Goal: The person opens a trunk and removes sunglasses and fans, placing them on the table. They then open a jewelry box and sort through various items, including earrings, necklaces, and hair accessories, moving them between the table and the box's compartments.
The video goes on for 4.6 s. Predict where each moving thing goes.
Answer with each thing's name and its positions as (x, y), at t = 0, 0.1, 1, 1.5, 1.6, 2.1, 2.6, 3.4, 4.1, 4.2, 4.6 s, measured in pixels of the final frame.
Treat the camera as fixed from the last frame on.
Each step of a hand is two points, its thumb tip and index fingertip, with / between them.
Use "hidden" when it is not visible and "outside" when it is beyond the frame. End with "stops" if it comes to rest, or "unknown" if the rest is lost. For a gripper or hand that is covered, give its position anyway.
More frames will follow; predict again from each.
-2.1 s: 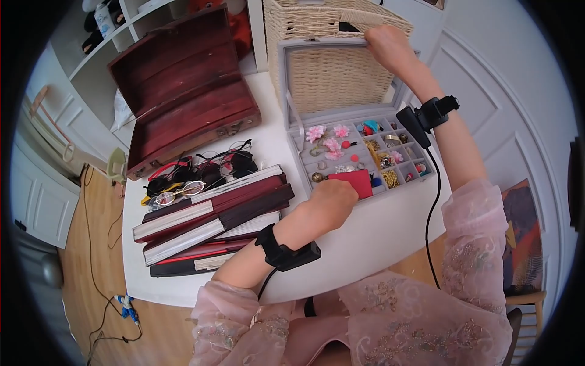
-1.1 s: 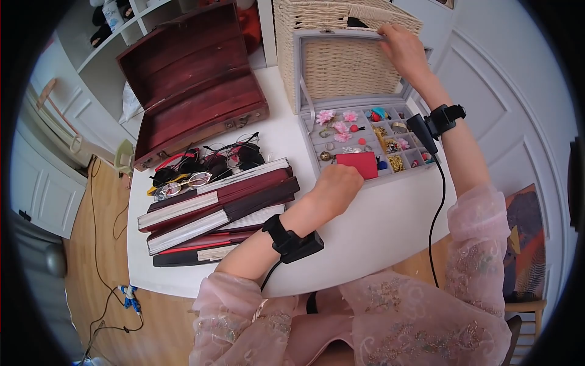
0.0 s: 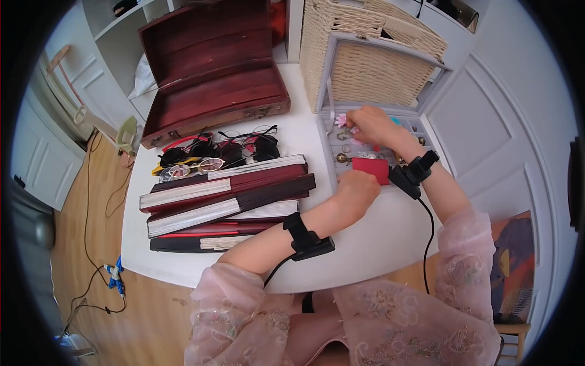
bunch of pink flower earrings: (347, 127) (346, 128) (302, 139) stops
small pink flower earring: (373, 125) (373, 125) (373, 125) (373, 125) (368, 121) (346, 118) (319, 159) stops
left hand: (351, 198)/(357, 197) (351, 197)/(357, 197) (348, 203)/(356, 199) (349, 201)/(356, 196) (349, 202)/(356, 197) (348, 201)/(356, 197) (348, 200)/(354, 195) (345, 202)/(352, 199) (343, 172)/(349, 169) (338, 166)/(345, 163) (334, 171)/(347, 163)
right hand: (358, 134)/(354, 125) (359, 133)/(354, 126) (310, 129)/(306, 128) (370, 118)/(370, 114) (370, 124)/(373, 118) (346, 125)/(347, 116) (332, 143)/(330, 136) (396, 115)/(396, 115) (390, 130)/(389, 126) (383, 133)/(383, 129) (355, 151)/(349, 141)

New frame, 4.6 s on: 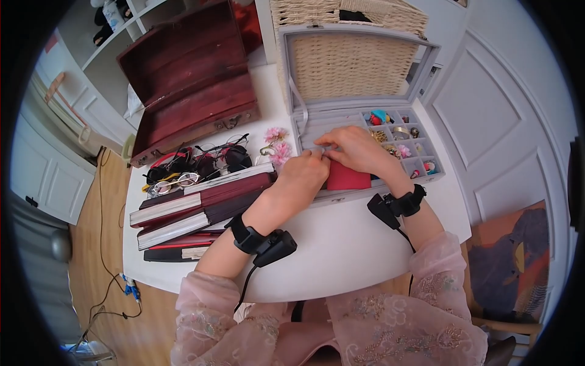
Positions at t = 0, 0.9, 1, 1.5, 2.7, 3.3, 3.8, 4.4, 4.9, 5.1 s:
small silver ring: (320, 150) (299, 173) (297, 182) (297, 187) (297, 192) stops
red card: (348, 177) (348, 177) (348, 177) (348, 177) (348, 177) (348, 177) (310, 159) (274, 137) (273, 152) (275, 154)
left hand: (305, 178)/(318, 168) (276, 172)/(278, 164) (282, 174)/(283, 168) (284, 181)/(282, 175) (286, 187)/(282, 177) (275, 177)/(271, 171) (283, 143)/(280, 133) (264, 132)/(261, 133) (254, 149)/(260, 134) (257, 152)/(265, 137)
right hand: (329, 153)/(322, 142) (306, 171)/(305, 167) (302, 179)/(301, 174) (302, 184)/(301, 180) (348, 163)/(343, 153) (357, 167)/(355, 158) (324, 160)/(322, 152) (353, 135)/(351, 132) (353, 157)/(352, 152) (351, 157)/(353, 152)

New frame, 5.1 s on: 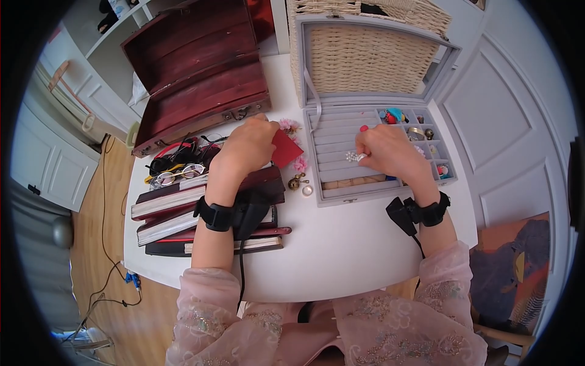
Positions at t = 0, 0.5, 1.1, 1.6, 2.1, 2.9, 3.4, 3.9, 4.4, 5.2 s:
red card: (285, 149) (288, 151) (290, 151) (290, 151) (291, 150) hidden hidden (270, 133) stops
silver rhinestone earring: (355, 156) (351, 159) (312, 184) (302, 202) stops
coral pom-pom earring: (370, 145) (370, 145) (370, 145) (370, 145) (370, 145) (330, 143) (308, 153) (302, 165) (301, 168) hidden
coral pom-pom earring with black clasp: (364, 128) (364, 128) (364, 128) (364, 128) (364, 128) (364, 128) (364, 128) (367, 136) (369, 136) (304, 188)
left hand: (267, 147)/(275, 130) (278, 150)/(283, 134) (285, 150)/(291, 131) (286, 152)/(289, 135) (286, 153)/(287, 141) (332, 152)/(325, 147) (306, 159)/(302, 153) (291, 166)/(299, 162) (285, 171)/(290, 169) (290, 167)/(289, 163)
right hand: (365, 157)/(368, 152) (365, 155)/(365, 149) (329, 181)/(326, 173) (321, 186)/(323, 184) (374, 145)/(372, 142) (333, 152)/(339, 136) (369, 131)/(367, 117) (372, 140)/(369, 133) (374, 140)/(372, 134) (313, 190)/(306, 182)

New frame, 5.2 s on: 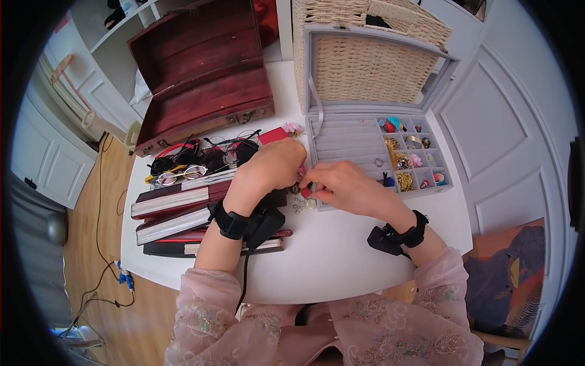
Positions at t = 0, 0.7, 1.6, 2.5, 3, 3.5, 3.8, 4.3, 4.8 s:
blue pom-pom earring: (388, 182) (388, 182) (388, 182) (388, 182) (388, 182) (334, 202) (319, 224) (307, 226) (307, 226)
right hand: (315, 193)/(309, 186) (381, 160)/(378, 154) (316, 220)/(317, 210) (387, 177)/(387, 167) (388, 174)/(387, 168) (338, 193)/(338, 189) (320, 221)/(317, 215) (328, 181)/(327, 174) (378, 116)/(377, 115)

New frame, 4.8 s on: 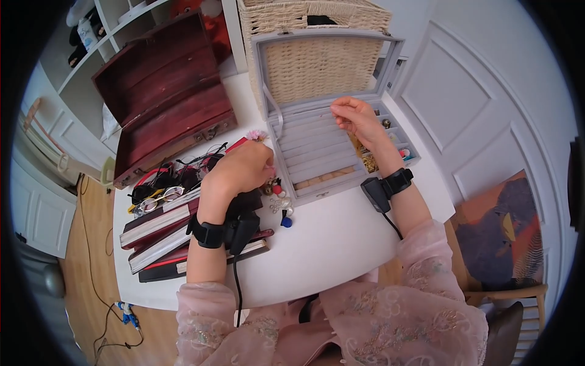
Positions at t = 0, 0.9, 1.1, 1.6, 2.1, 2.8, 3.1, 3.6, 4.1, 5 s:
gold bangle: (374, 125) (374, 125) (374, 125) (373, 123) (318, 121) (293, 138) (290, 143) (275, 148) (270, 155) hidden
yellow tassel earrings: (355, 140) (355, 140) (355, 140) (355, 140) (355, 140) (355, 140) (355, 140) (355, 140) (352, 136) (312, 137)
left hand: (268, 173)/(266, 167) (271, 174)/(267, 170) (272, 174)/(267, 169) (271, 173)/(267, 168) (303, 152)/(296, 103) (282, 154)/(281, 153) (279, 159)/(276, 157) (264, 160)/(261, 154) (266, 165)/(258, 163) (307, 161)/(301, 152)
right hand: (333, 107)/(332, 106) (367, 106)/(369, 104) (371, 113)/(374, 109) (376, 124)/(377, 119) (335, 118)/(331, 112) (327, 119)/(322, 114) (355, 111)/(351, 105) (365, 148)/(362, 136) (358, 139)/(358, 131) (318, 134)/(312, 136)

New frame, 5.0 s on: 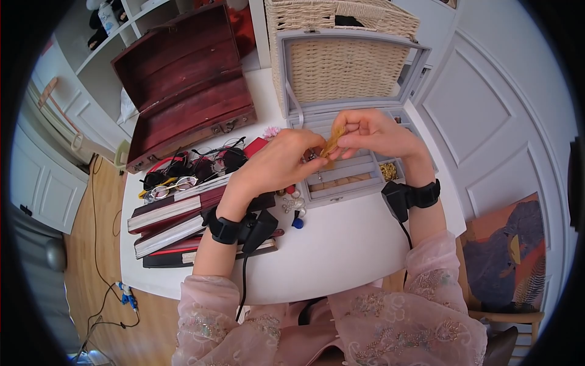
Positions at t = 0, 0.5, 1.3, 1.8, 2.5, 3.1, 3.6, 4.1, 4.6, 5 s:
yellow tassel earrings: (333, 141) (303, 166) (292, 170) (290, 172) (293, 177) stops
gold chain bracelet: hidden (372, 137) hidden hidden (344, 119) (327, 163) (324, 150) (318, 134) (331, 136) (323, 142)
left hand: (324, 165)/(320, 155) (288, 161)/(284, 159) (265, 155)/(263, 155) (266, 153)/(264, 154) (313, 154)/(310, 112) (321, 137)/(316, 151) (317, 125)/(320, 135) (300, 108)/(304, 112) (333, 150)/(329, 151) (324, 147)/(312, 156)
right hand: (339, 138)/(332, 139) (367, 123)/(365, 120) (365, 139)/(379, 140) (366, 143)/(380, 142) (358, 131)/(346, 120) (345, 143)/(334, 131) (336, 176)/(323, 152) (335, 154)/(334, 154) (340, 133)/(336, 128) (343, 135)/(337, 129)

